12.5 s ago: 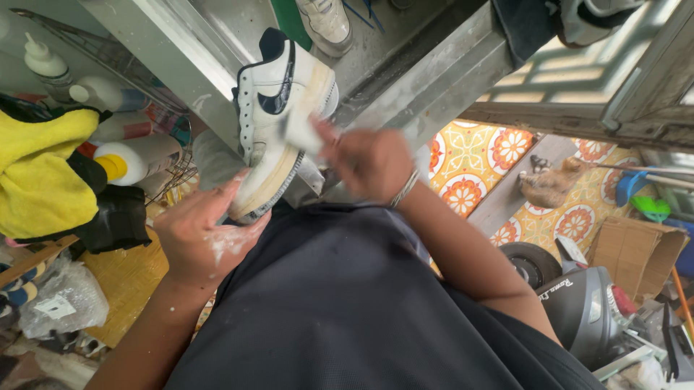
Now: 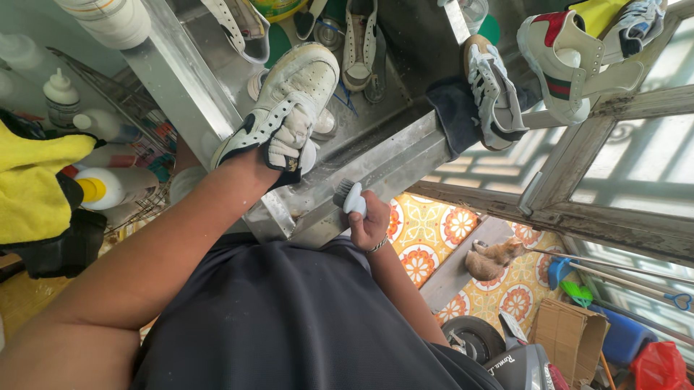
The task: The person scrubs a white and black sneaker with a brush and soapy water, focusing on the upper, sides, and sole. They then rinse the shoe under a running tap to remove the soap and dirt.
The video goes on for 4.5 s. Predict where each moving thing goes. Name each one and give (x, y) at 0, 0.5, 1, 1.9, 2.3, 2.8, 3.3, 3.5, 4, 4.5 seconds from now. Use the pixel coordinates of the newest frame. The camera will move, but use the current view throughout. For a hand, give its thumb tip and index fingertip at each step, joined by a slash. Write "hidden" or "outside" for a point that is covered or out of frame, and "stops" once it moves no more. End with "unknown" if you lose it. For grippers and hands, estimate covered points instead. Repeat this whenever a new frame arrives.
white and black sneaker: hidden hidden (296, 131) (285, 123) (310, 157) (281, 149) (251, 165) (252, 164) (251, 159) (297, 139)
pale blue scrub brush: (351, 199) (332, 212) (375, 99) (420, 140) (420, 140) (395, 143) (315, 141) (323, 135) (346, 119) (317, 157)
right hand: (351, 211)/(354, 207) (328, 222)/(340, 199) (367, 111)/(373, 100) (409, 151)/(395, 151) (408, 151)/(395, 150) (388, 163)/(377, 151) (325, 147)/(319, 138) (297, 146)/(296, 141) (350, 147)/(353, 111) (324, 173)/(333, 160)

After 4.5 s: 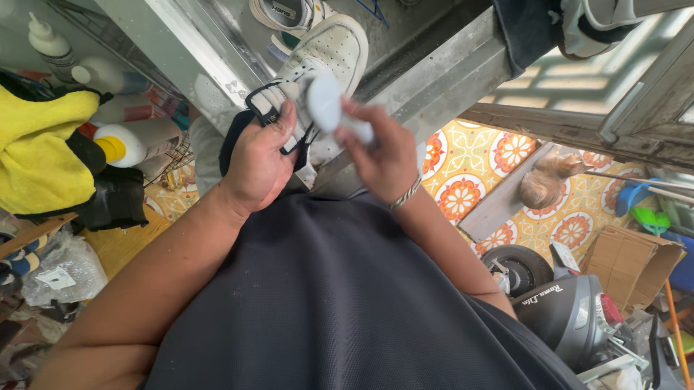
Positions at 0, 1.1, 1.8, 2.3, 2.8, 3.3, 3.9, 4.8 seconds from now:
white and black sneaker: (304, 87) (312, 84) (310, 92) (321, 86) (326, 89) (317, 100) (317, 91) (301, 87)
pale blue scrub brush: (332, 108) (332, 113) (355, 79) (332, 118) (316, 135) (353, 95) (376, 80) (370, 60)
left hand: (282, 103)/(312, 94) (275, 101)/(317, 89) (278, 105)/(319, 97) (244, 88)/(311, 78) (280, 91)/(331, 90) (272, 92)/(327, 88) (262, 83)/(319, 77) (204, 45)/(286, 43)
right hand: (342, 127)/(352, 109) (346, 127)/(356, 108) (346, 109)/(358, 90) (339, 140)/(349, 118) (346, 141)/(353, 118) (352, 116)/(361, 89) (366, 103)/(381, 81) (356, 93)/(373, 74)

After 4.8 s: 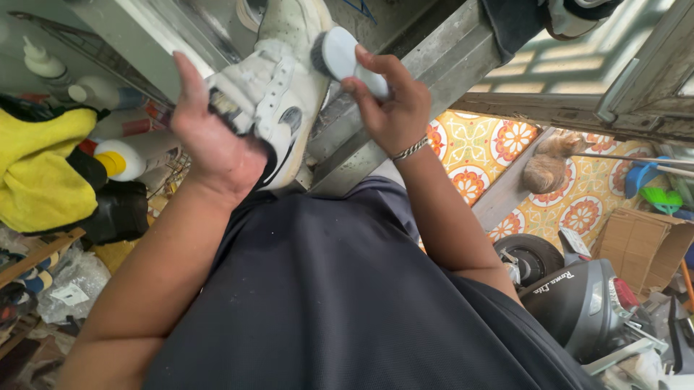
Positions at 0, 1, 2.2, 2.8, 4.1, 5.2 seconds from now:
white and black sneaker: (276, 92) (274, 85) (246, 100) (250, 93) (293, 87) (306, 69)
pale blue scrub brush: (345, 60) (265, 140) hidden (341, 47) (303, 148) (330, 111)
left hand: (173, 59)/(257, 50) (144, 49)/(247, 28) (255, 192)/(230, 179) (269, 159)/(246, 118) (312, 174)/(286, 115) (294, 111)/(299, 81)
right hand: (334, 93)/(350, 73) (293, 148)/(300, 118) (319, 89)/(313, 79) (359, 78)/(348, 41) (320, 159)/(329, 136) (340, 137)/(359, 106)

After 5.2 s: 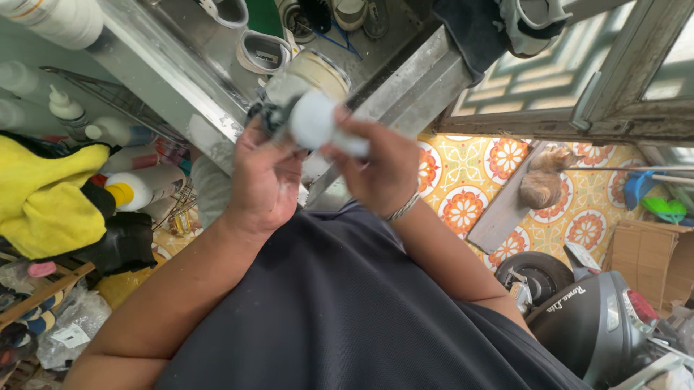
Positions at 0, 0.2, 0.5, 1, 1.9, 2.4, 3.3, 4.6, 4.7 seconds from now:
white and black sneaker: (298, 89) (281, 102) (249, 107) (227, 127) (275, 113) (295, 133) (303, 134) (270, 124) (264, 120)
pale blue scrub brush: (322, 125) (335, 92) (295, 103) (292, 114) (348, 74) (317, 94) (327, 87) (378, 73) (365, 94)
left hand: (289, 125)/(293, 99) (261, 125)/(271, 106) (228, 136)/(240, 115) (183, 147)/(204, 123) (286, 133)/(278, 94) (314, 136)/(308, 104) (318, 140)/(314, 111) (262, 124)/(287, 112) (263, 129)/(283, 115)
right hand: (332, 147)/(347, 119) (329, 122)/(347, 97) (297, 138)/(303, 108) (297, 134)/(306, 111) (340, 93)/(352, 68) (324, 117)/(332, 94) (330, 113)/(338, 91) (365, 114)/(386, 71) (362, 115)/(378, 86)

